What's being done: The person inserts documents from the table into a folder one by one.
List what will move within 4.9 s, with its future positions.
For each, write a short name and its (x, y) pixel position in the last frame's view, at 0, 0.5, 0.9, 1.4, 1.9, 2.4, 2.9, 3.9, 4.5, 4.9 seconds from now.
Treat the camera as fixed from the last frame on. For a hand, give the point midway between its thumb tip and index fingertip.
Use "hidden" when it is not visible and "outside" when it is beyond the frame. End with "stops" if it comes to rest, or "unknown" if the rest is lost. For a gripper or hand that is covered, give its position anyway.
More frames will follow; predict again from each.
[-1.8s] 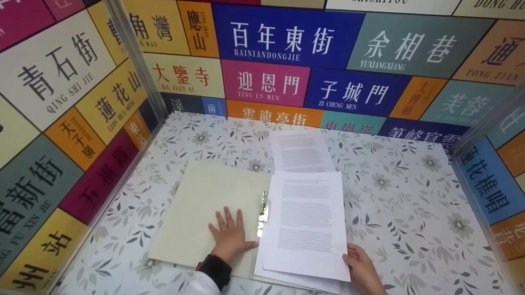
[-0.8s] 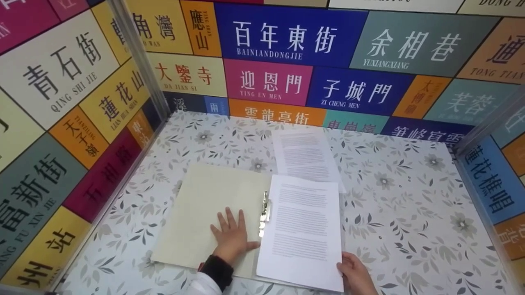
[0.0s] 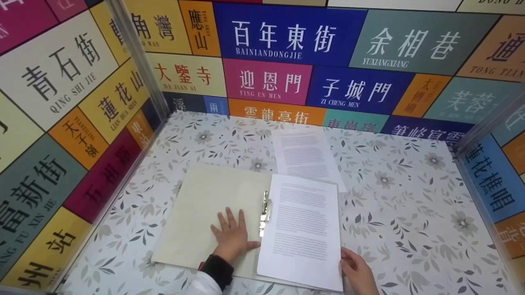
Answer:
right hand: (347, 250) (356, 239) (370, 219) (358, 175) (343, 155) (339, 171) stops

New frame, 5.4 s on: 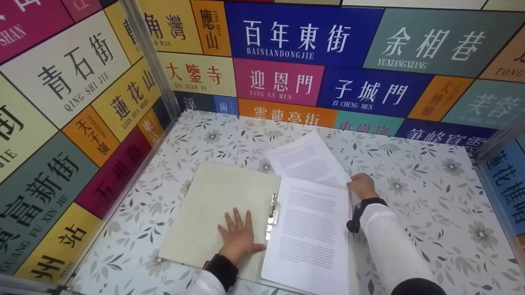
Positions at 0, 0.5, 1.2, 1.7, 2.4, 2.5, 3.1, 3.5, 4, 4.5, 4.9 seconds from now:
white printed sheet: (313, 165) (330, 168) (354, 154) (374, 130) (364, 149) (362, 156) (344, 201) (327, 231) (313, 233) stops
right hand: (356, 178) (373, 172) (402, 157) (430, 143) (415, 176) (410, 184) (390, 229) (371, 254) (356, 257) (353, 256) (352, 255)

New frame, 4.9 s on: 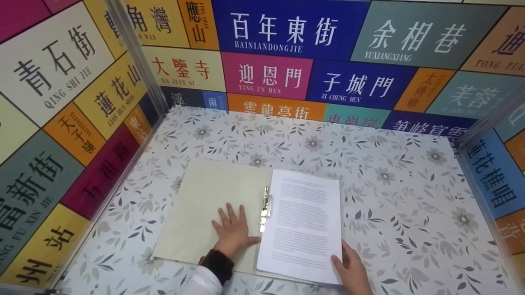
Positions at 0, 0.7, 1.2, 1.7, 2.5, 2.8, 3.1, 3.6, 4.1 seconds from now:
right hand: (343, 244) (352, 223) (313, 205) (292, 211) unknown

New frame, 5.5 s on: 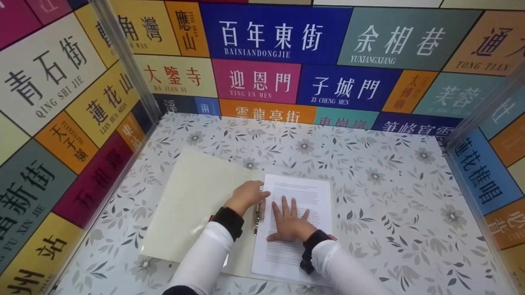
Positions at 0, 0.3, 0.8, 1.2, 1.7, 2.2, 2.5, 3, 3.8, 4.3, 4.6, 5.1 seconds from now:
left hand: (272, 185) (264, 185) (263, 187) (264, 190) (266, 189) (265, 187) (263, 189) (262, 194) (262, 204) (264, 204) stops

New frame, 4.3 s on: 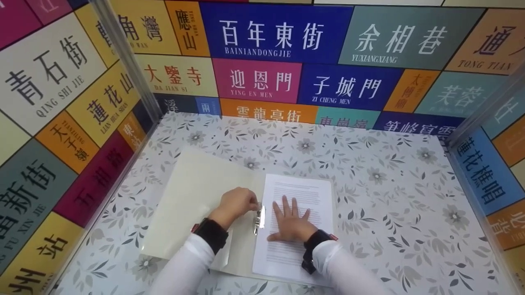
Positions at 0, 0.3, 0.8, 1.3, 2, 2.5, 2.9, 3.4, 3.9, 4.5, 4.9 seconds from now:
left hand: (264, 204) (263, 208) (263, 208) (262, 204) (262, 210) (261, 213) (262, 213) (262, 214) (262, 215) (254, 214) (229, 205)

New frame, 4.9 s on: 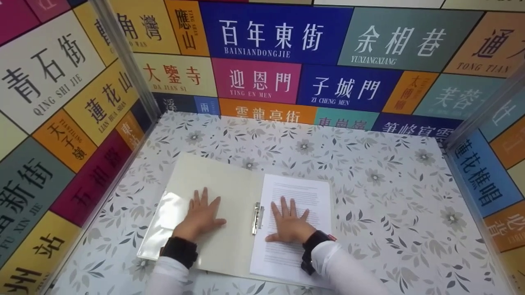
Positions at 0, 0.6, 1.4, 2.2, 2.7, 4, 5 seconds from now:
cream folder with metal clip: (244, 220) (244, 220) (245, 219) (245, 217) (251, 216) (280, 216) (292, 219)
left hand: (227, 205) (198, 201) (172, 202) (177, 198) (208, 190) (287, 211) (282, 209)

